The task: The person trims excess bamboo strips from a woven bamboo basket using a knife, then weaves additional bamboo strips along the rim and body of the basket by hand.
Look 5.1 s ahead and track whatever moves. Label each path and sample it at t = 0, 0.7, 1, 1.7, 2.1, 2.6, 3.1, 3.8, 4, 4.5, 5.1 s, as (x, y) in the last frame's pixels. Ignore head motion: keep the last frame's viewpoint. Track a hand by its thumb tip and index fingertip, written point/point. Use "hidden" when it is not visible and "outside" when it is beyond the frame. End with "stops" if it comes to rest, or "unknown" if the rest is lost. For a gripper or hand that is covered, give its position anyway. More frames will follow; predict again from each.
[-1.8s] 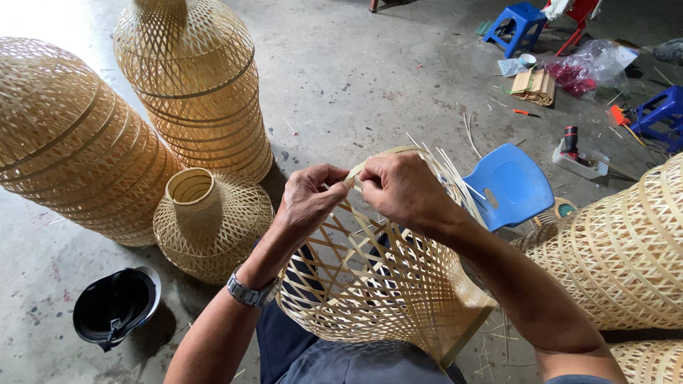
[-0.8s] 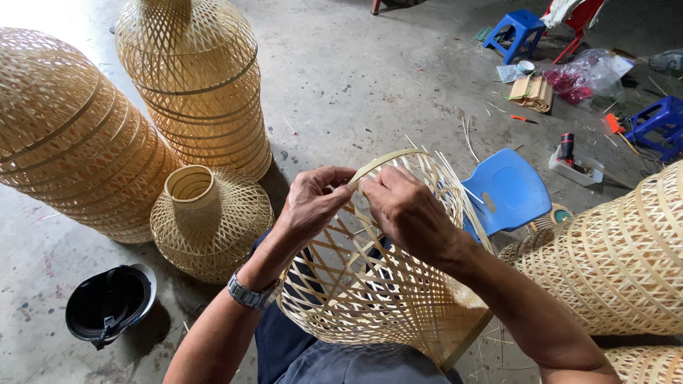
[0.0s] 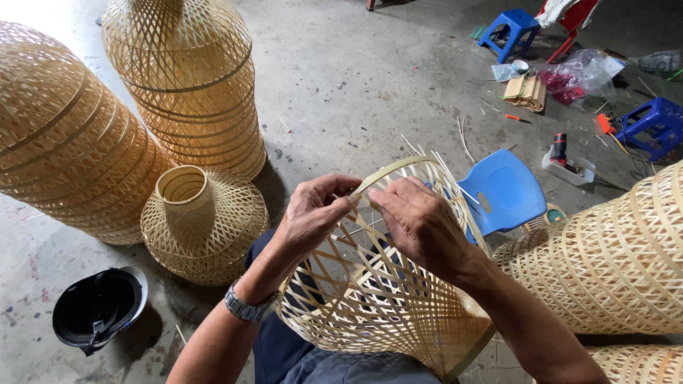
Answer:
woven bamboo basket: (384, 277) (385, 278) (385, 278) (385, 278) (385, 278) (384, 278) (384, 281) (385, 281) (385, 281) (384, 280) (392, 205)
right hand: (381, 211)/(373, 191) (379, 207)/(374, 189) (383, 203)/(377, 191) (381, 205)/(374, 193) (381, 205)/(375, 192) (379, 206)/(374, 193) (380, 203)/(376, 191) (379, 203)/(374, 194) (380, 204)/(373, 192) (378, 202)/(372, 191) (385, 199)/(378, 179)

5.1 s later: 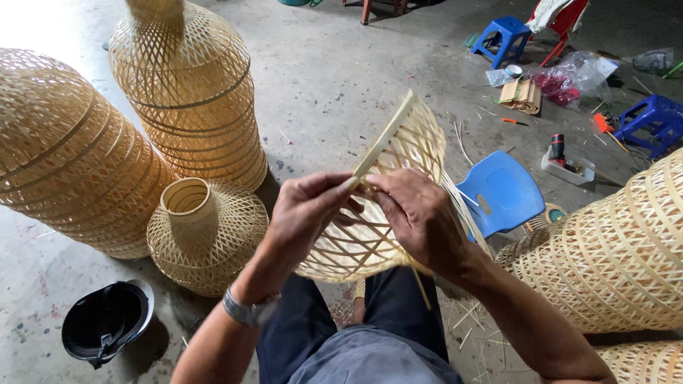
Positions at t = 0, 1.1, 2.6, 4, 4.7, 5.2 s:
woven bamboo basket: (384, 203) (385, 152) (389, 165) (380, 194) stops
left hand: (346, 188)/(358, 179) (333, 216)/(338, 197) (328, 216)/(334, 197) (298, 220)/(300, 200) (295, 221)/(299, 200) (292, 219)/(296, 200)
right hand: (376, 197)/(368, 178) (362, 209)/(365, 198) (360, 212)/(358, 202) (323, 213)/(328, 212) (322, 212)/(330, 209) (322, 213)/(327, 207)

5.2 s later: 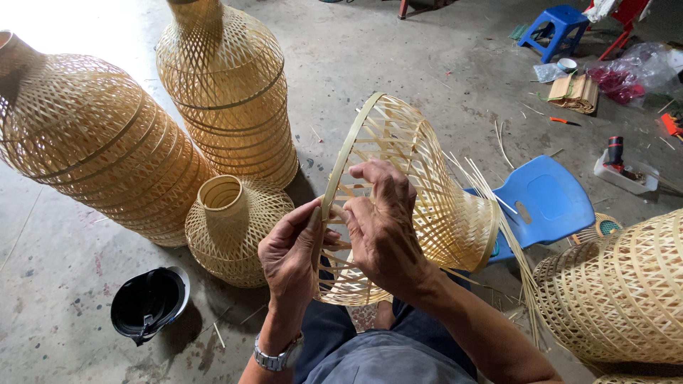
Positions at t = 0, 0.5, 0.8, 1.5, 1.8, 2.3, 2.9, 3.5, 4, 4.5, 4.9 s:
woven bamboo basket: (406, 203) (404, 202) (405, 202) (401, 197) (402, 198) (406, 204) (408, 206) (408, 206) (401, 198) (398, 195) (385, 194)
left hand: (315, 220)/(320, 200) (316, 221)/(321, 200) (318, 220)/(322, 201) (317, 218)/(320, 199) (317, 216)/(322, 197) (314, 215)/(321, 198) (309, 212)/(319, 196) (311, 214)/(318, 196) (313, 215)/(320, 196) (303, 212)/(311, 193) (264, 208)/(269, 192)
right hand: (345, 216)/(351, 209) (345, 216)/(351, 212) (344, 211)/(353, 211) (344, 214)/(350, 211) (347, 213)/(351, 210) (345, 219)/(349, 216) (344, 208)/(350, 205) (342, 207)/(349, 206) (343, 203)/(352, 208) (344, 212)/(350, 200) (472, 233)/(504, 197)

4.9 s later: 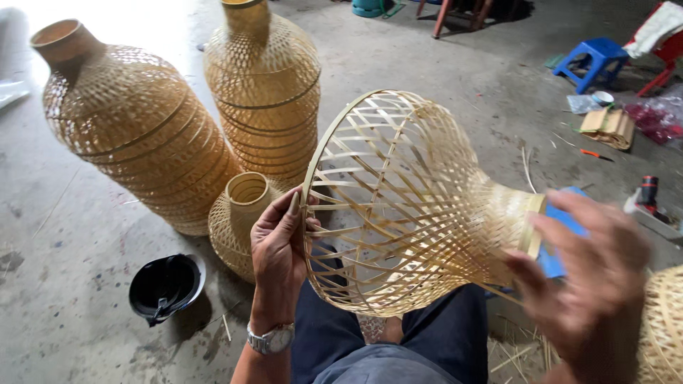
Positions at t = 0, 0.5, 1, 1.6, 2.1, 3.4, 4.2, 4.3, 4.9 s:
woven bamboo basket: (411, 205) (420, 195) (460, 200) (494, 199) (499, 198) (496, 201) (509, 202) (509, 202) (505, 189)
left hand: (292, 204)/(299, 189) (277, 202)/(283, 184) (318, 202)/(323, 187) (354, 223)/(358, 208) (356, 214)/(360, 200) (347, 218)/(354, 199) (339, 222)/(356, 200) (344, 222)/(357, 200) (337, 240)/(349, 195)
right hand: (500, 252)/(536, 220) (577, 290)/(592, 234) (557, 207)/(571, 195) (625, 189)/(633, 177) (630, 198)/(639, 185) (637, 223)/(647, 205) (674, 261)/(670, 242) (673, 262)/(668, 243) (673, 276)/(669, 260)

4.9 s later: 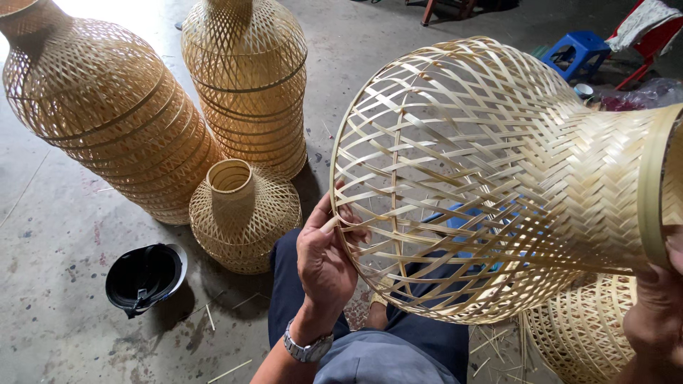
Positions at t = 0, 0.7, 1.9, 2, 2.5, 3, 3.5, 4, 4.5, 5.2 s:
woven bamboo basket: (495, 181) (491, 193) (392, 180) (396, 189) (410, 222) (407, 215) (400, 197) (399, 187) (412, 175) (418, 170)
left hand: (325, 230)/(339, 184) (331, 223)/(342, 196) (382, 200)/(390, 182) (380, 201)/(386, 185) (383, 212)/(394, 205) (375, 210)/(390, 204) (344, 189)/(362, 179) (357, 180)/(363, 161) (339, 180)/(344, 151) (329, 189)/(341, 165)
right hand: (651, 269)/(648, 253) (619, 265)/(624, 254) (404, 231)/(404, 215) (394, 229)/(393, 215) (389, 234)/(391, 236) (384, 233)/(385, 236) (486, 247)/(486, 240) (459, 235)/(455, 223) (471, 242)/(470, 237) (476, 250)/(476, 242)

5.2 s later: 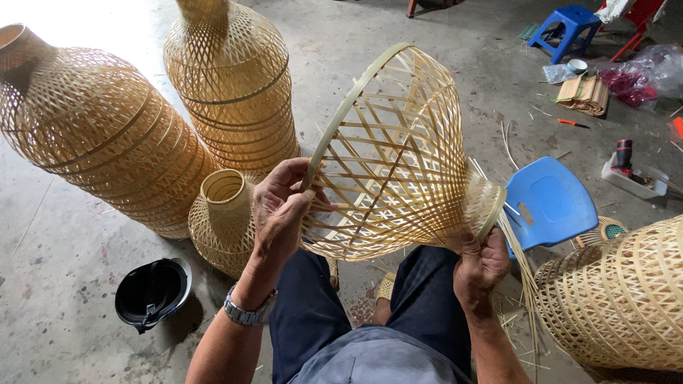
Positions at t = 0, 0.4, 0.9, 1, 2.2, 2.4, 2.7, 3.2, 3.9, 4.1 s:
woven bamboo basket: (397, 162) (400, 169) (401, 170) (401, 171) (405, 159) (409, 150) (405, 151) (400, 151) (385, 204) (384, 232)
left hand: (308, 192)/(318, 167) (319, 210)/(322, 165) (331, 196)/(330, 174) (332, 195)/(330, 175) (352, 211)/(335, 182) (356, 218)/(354, 201) (352, 221)/(355, 204) (351, 220)/(360, 208) (290, 205)/(290, 177) (290, 210)/(297, 191)
right hand: (467, 234)/(467, 227) (476, 232)/(474, 224) (475, 233)/(472, 226) (474, 233)/(472, 225) (489, 195)/(494, 189) (489, 184)/(499, 173) (483, 176)/(494, 169) (472, 169)/(483, 159) (461, 173)/(468, 169) (449, 198)/(456, 189)

